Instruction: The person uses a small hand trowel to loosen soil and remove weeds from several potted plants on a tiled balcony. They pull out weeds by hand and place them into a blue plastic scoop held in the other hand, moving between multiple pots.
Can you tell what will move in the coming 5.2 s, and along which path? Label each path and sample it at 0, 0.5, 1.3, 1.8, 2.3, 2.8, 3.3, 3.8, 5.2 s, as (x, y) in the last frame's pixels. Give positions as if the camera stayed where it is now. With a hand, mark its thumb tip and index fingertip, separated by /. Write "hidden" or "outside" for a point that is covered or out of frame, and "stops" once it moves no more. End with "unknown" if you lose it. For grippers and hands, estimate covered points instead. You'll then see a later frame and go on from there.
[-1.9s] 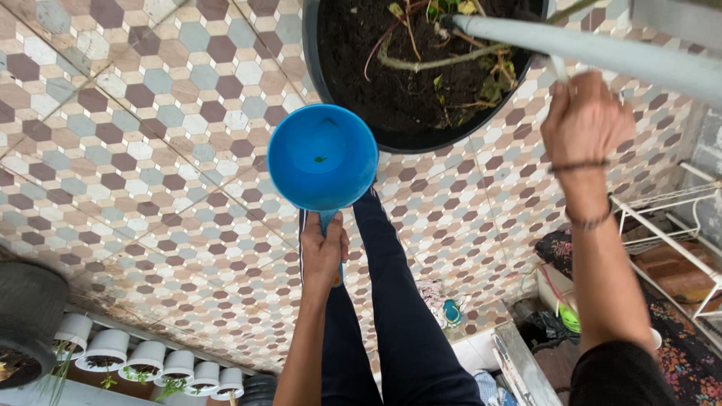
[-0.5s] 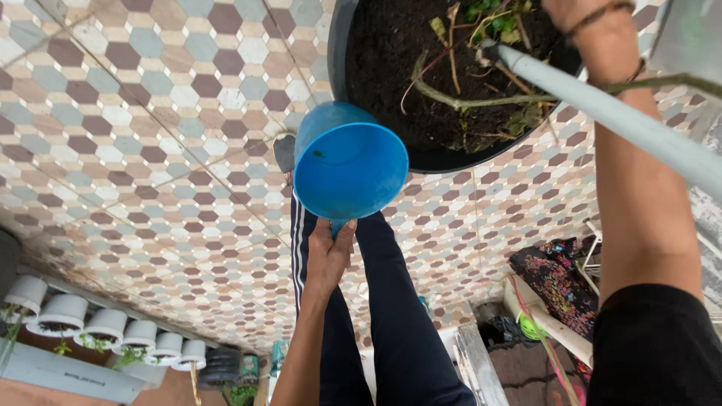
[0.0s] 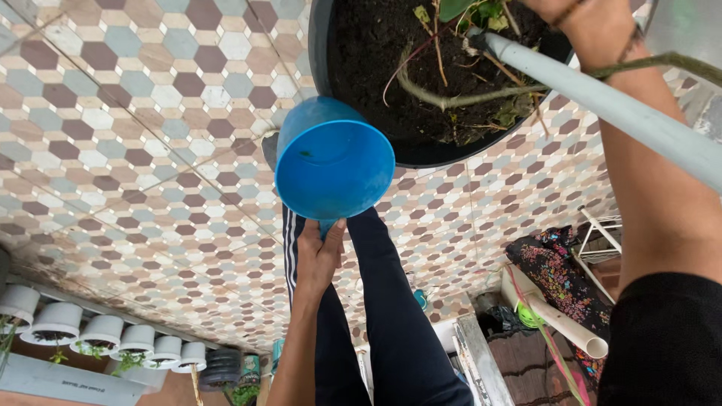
blue plastic scoop: (334, 166) (335, 164) (330, 161) (332, 159) (329, 162) (282, 181) (266, 202) (240, 230) (244, 252)
small metal hand trowel: hidden hidden (542, 103) (553, 115) (516, 137) (479, 160) (350, 47) (393, 127) (456, 141)
left hand: (342, 218)/(341, 211) (345, 214)/(342, 205) (340, 214)/(338, 211) (338, 213)/(335, 209) (337, 215)/(334, 211) (307, 242)/(305, 230) (292, 257)/(294, 255) (269, 294)/(272, 300) (270, 313)/(275, 308)

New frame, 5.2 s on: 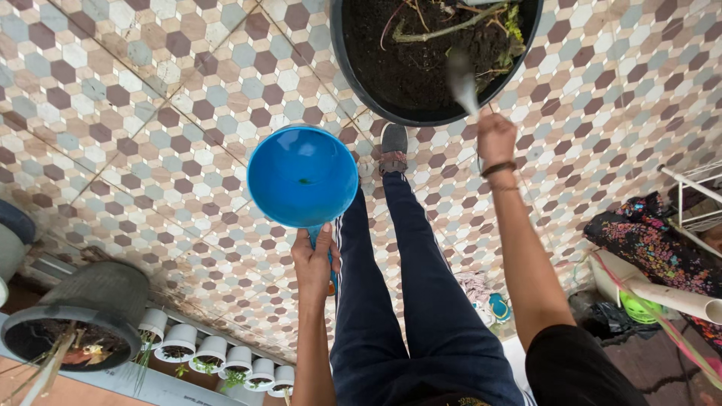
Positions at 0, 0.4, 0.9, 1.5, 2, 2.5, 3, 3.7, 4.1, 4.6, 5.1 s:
small metal hand trowel: (465, 90) (433, 108) (433, 109) (388, 73) (440, 106) (490, 53) (429, 95) (443, 107) (472, 101) (493, 52) (515, 43)
right hand: (484, 115)/(478, 122) (446, 125)/(445, 142) (448, 126)/(446, 142) (404, 84)/(405, 95) (449, 126)/(454, 135) (509, 80)/(502, 98) (445, 118)/(442, 132) (459, 116)/(460, 130) (490, 126)/(495, 136) (509, 76)/(503, 91) (529, 64)/(526, 74)

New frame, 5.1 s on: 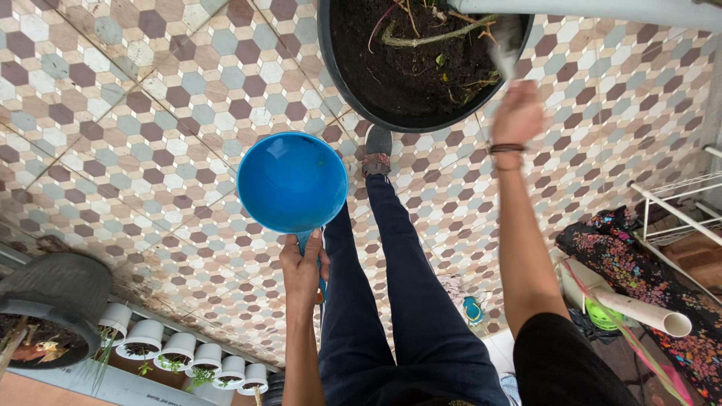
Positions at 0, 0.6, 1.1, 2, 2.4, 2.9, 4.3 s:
blue plastic scoop: (292, 185) (305, 184) (312, 202) (195, 205) (173, 120) (161, 97) (142, 83)
small metal hand trowel: (505, 56) (419, 120) (399, 108) outside outside outside outside
left hand: (316, 229)/(321, 232) (328, 233)/(327, 224) (334, 258)/(333, 245) (223, 251)/(226, 239) (202, 166)/(213, 159) (188, 143)/(199, 148) (163, 128)/(177, 135)
right hand: (518, 79)/(514, 88) (442, 134)/(442, 144) (417, 118)/(413, 131) outside outside outside outside

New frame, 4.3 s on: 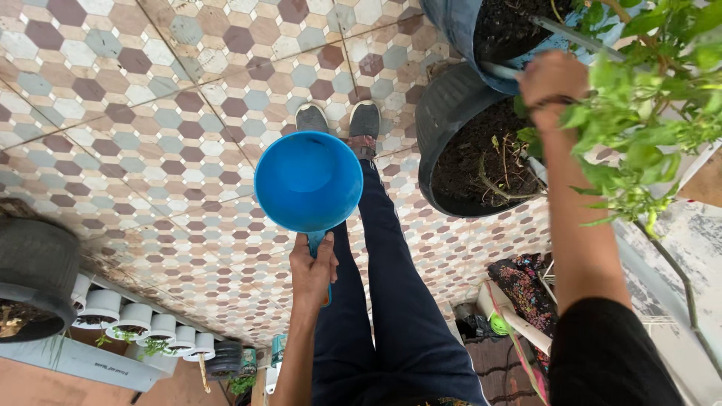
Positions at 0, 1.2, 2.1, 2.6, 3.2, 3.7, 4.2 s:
blue plastic scoop: (308, 183) (320, 181) (316, 190) (345, 196) (315, 281) (285, 315) (246, 358)
small metal hand trowel: (501, 71) (546, 65) (538, 57) (529, 77) (460, 106) (361, 148) (246, 281)
left hand: (330, 234)/(330, 233) (337, 232)/(333, 223) (333, 240)/(330, 229) (351, 262)/(346, 255) (343, 336)/(328, 297) (328, 351)/(326, 328) (282, 383)/(285, 368)
right hand: (527, 65)/(537, 65) (562, 85)/(567, 89) (519, 97)/(508, 109) (511, 85)/(513, 100) (463, 121)/(454, 136) (384, 167)/(382, 166) (275, 294)/(273, 288)

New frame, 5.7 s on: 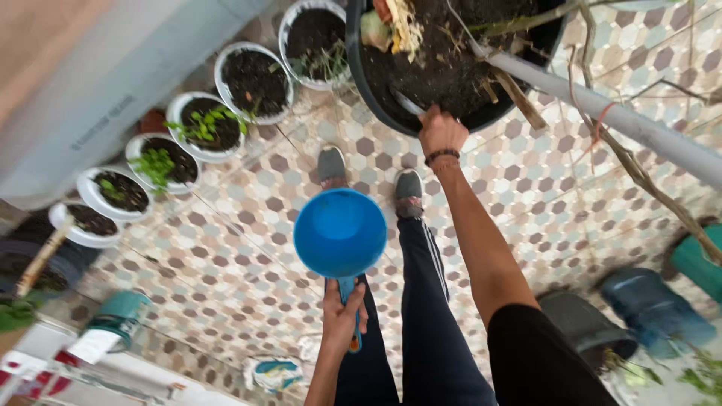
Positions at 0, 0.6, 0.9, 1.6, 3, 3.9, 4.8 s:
blue plastic scoop: (340, 235) (307, 215) (316, 212) (335, 213) (332, 216) (338, 218) (333, 222)
small metal hand trowel: (408, 104) (398, 99) (403, 84) (399, 92) (455, 81) (451, 85) (457, 113)
left hand: (361, 285)/(357, 275) (326, 267)/(322, 258) (333, 262)/(330, 255) (352, 262)/(347, 256) (351, 267)/(347, 261) (357, 267)/(352, 260) (349, 273)/(344, 258)
right hand: (424, 110)/(431, 114) (411, 109)/(415, 111) (417, 99)/(424, 104) (417, 105)/(420, 105) (468, 95)/(472, 101) (472, 100)/(481, 109) (478, 113)/(483, 112)

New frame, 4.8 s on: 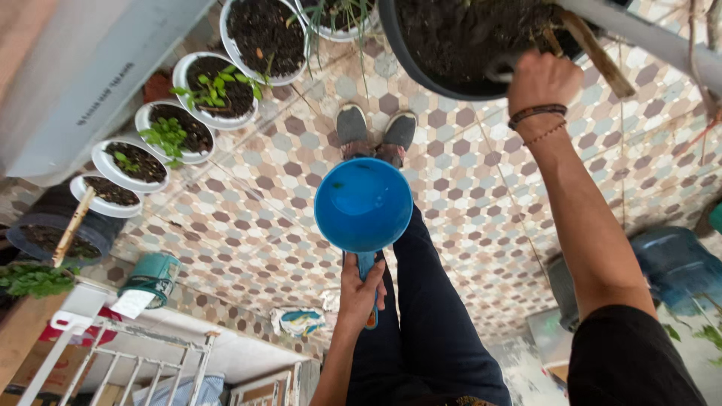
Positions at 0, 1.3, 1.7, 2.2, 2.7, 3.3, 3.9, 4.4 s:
small metal hand trowel: (502, 72) (465, 33) outside (530, 72) (555, 67) (506, 76) (466, 77) (445, 74)
right hand: (528, 73)/(534, 71) (482, 39)/(488, 49) outside/(461, 10) (542, 87)/(554, 88) (555, 82)/(564, 79) (506, 84)/(514, 84) (467, 89)/(470, 86) (454, 80)/(448, 78)

